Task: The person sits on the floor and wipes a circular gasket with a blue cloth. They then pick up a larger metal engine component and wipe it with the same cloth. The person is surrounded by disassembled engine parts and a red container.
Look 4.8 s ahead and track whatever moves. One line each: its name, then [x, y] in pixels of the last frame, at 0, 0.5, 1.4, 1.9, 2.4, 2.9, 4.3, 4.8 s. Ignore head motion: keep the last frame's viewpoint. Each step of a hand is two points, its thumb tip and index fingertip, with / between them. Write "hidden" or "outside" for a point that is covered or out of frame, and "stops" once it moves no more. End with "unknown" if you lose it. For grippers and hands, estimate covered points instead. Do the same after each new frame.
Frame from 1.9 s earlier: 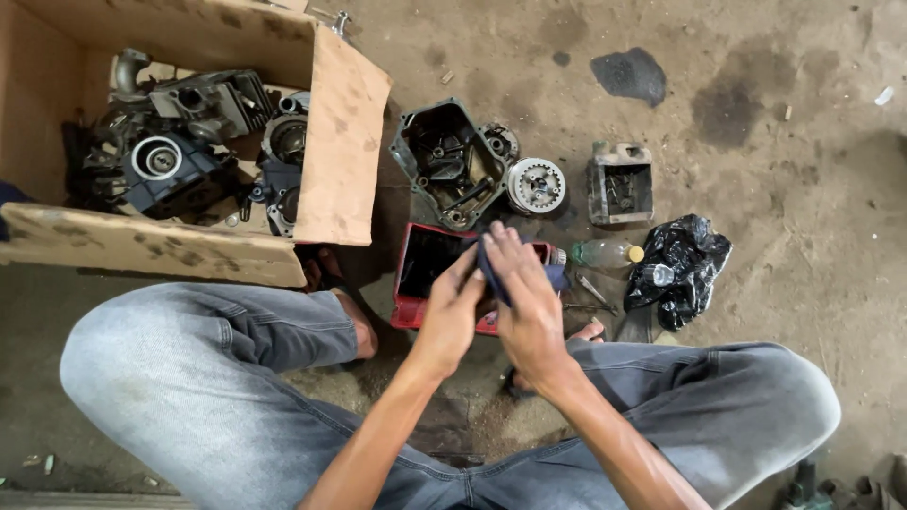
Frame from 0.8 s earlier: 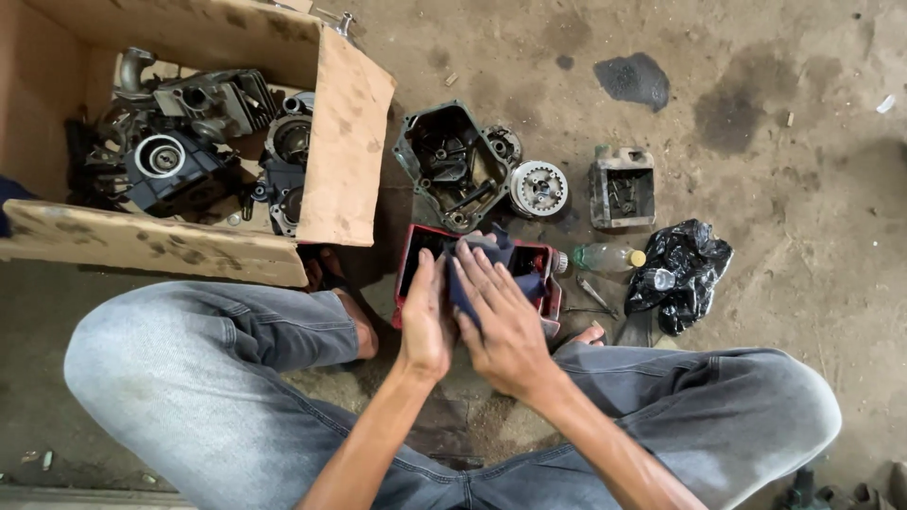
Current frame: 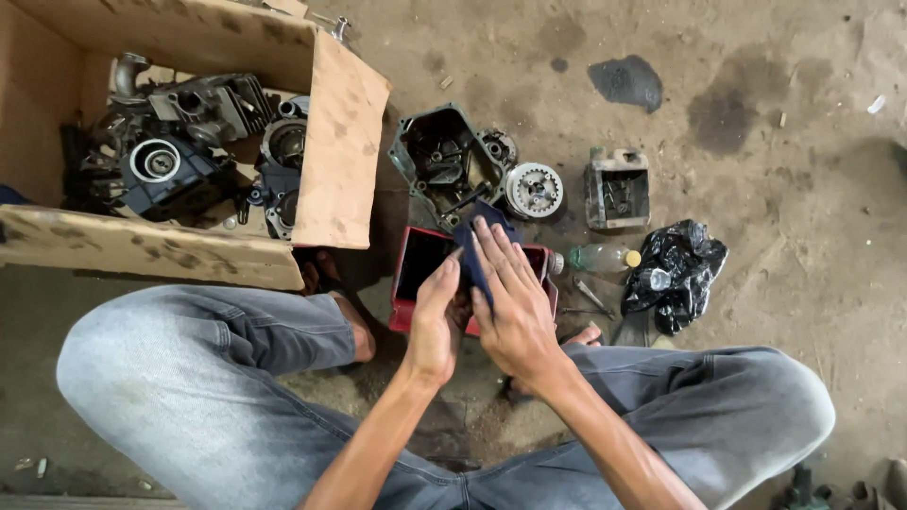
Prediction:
dark blue cloth: [482, 244] [473, 335] [481, 288] [580, 314] [628, 306] [621, 315] [621, 303] [600, 295]
dark circular gasket: [465, 263] [454, 268] [441, 283] [364, 220] [272, 186] hidden hidden hidden
grey metal engine cover with cross ribs: hidden hidden hidden hidden hidden hidden [371, 139] [479, 283]
left hand: [450, 263]/[471, 249] [428, 248]/[438, 231] [413, 246]/[471, 226] [359, 203]/[364, 194] [254, 173]/[252, 170] [300, 125]/[293, 88] [334, 97]/[382, 99] [452, 237]/[503, 221]
right hand: [473, 287]/[469, 235] [501, 327]/[474, 306] [447, 354]/[429, 309] [647, 259]/[617, 252] [698, 276]/[658, 260] [694, 285]/[652, 272] [673, 268]/[653, 283] [601, 284]/[616, 273]

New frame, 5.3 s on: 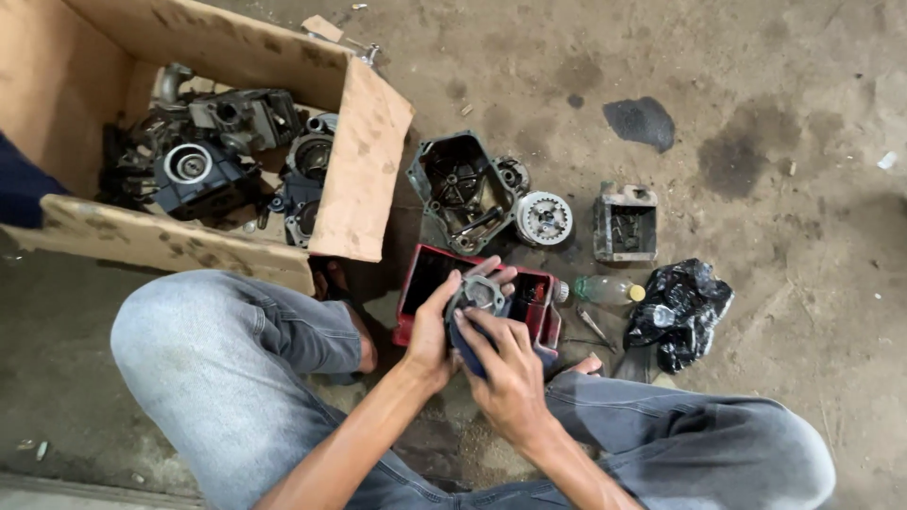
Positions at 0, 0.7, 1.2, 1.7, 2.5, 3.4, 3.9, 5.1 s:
dark blue cloth: [471, 344] [490, 331] [503, 360] [504, 330] [476, 358] [513, 349] [515, 339] [524, 314]
grey metal engine cover with cross ribs: [476, 303] [474, 309] [473, 312] [475, 313] [469, 305] [473, 307] [470, 310] [484, 323]
left hand: [455, 274]/[497, 261] [459, 278]/[505, 266] [453, 274]/[505, 263] [458, 269]/[511, 261] [444, 265]/[496, 268] [449, 261]/[502, 267] [447, 262]/[502, 262] [468, 270]/[516, 263]
right hand: [460, 356]/[458, 317] [491, 329]/[471, 300] [490, 342]/[484, 326] [495, 319]/[484, 302] [476, 364]/[460, 338] [508, 343]/[489, 321] [509, 326]/[492, 316] [517, 298]/[509, 286]

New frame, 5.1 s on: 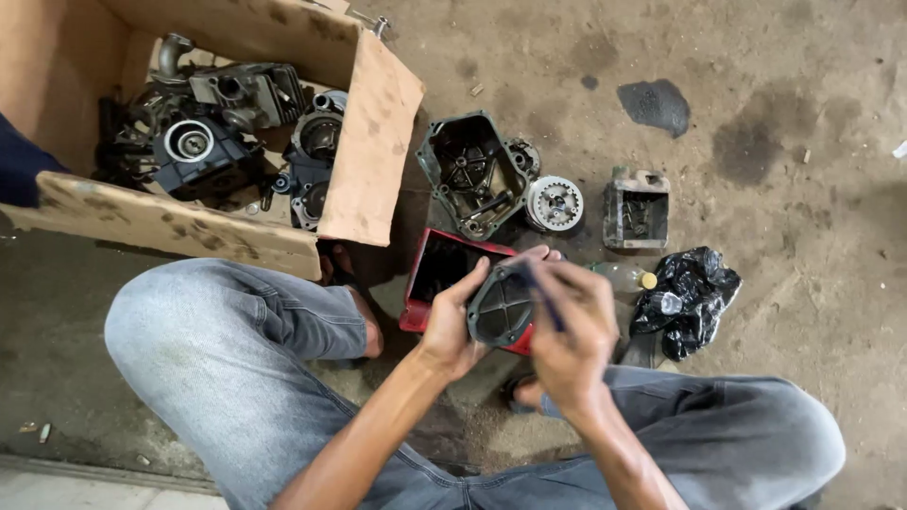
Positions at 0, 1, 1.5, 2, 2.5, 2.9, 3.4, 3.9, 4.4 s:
dark blue cloth: [544, 297] [495, 304] [491, 306] [522, 297] [509, 311] [547, 310] [540, 294] [528, 291] [551, 316]
left hand: [489, 249]/[538, 245] [473, 255]/[503, 267] [477, 257]/[509, 267] [477, 258]/[516, 267] [475, 258]/[514, 261] [483, 266]/[519, 261] [497, 258]/[513, 245] [495, 260]/[513, 251] [499, 268]/[519, 263]
right hand: [537, 281]/[531, 268] [508, 315]/[485, 297] [507, 317]/[484, 300] [506, 322]/[475, 306] [495, 331]/[467, 318] [549, 282]/[537, 279] [537, 297]/[523, 278] [522, 293]/[505, 270] [527, 290]/[534, 278]

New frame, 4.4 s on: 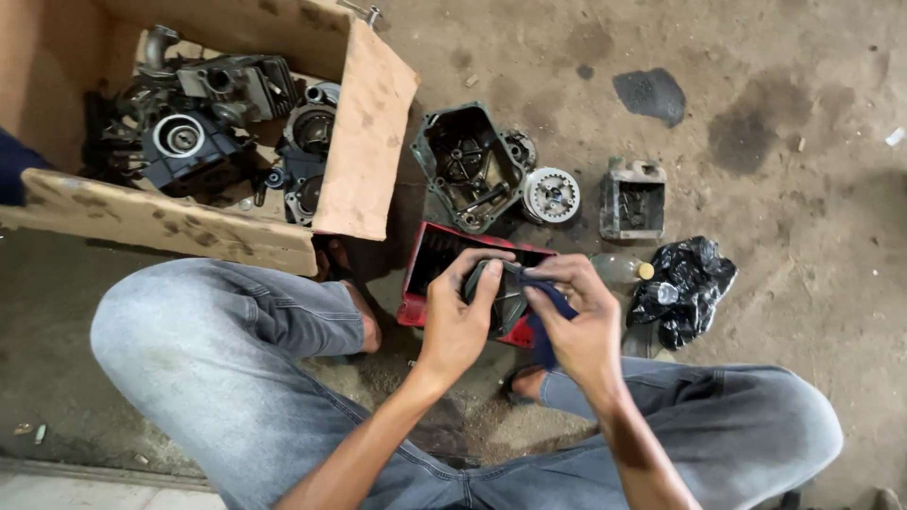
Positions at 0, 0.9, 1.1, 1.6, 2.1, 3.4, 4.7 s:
dark blue cloth: [547, 315] [527, 302] [506, 325] [497, 328] [466, 350] [475, 347] [490, 345]
grey metal engine cover with cross ribs: [496, 296] [487, 290] [471, 281] [468, 279] [468, 279] [463, 273] [457, 276]
left hand: [494, 266]/[514, 261] [474, 256]/[497, 251] [464, 247]/[484, 241] [457, 244]/[474, 239] [441, 249]/[463, 238] [427, 245]/[451, 232] [423, 254]/[444, 235]
right hand: [523, 288]/[530, 276] [524, 295]/[504, 274] [507, 320]/[486, 305] [503, 322]/[484, 307] [475, 355]/[449, 324] [472, 332]/[457, 326] [485, 337]/[477, 320]

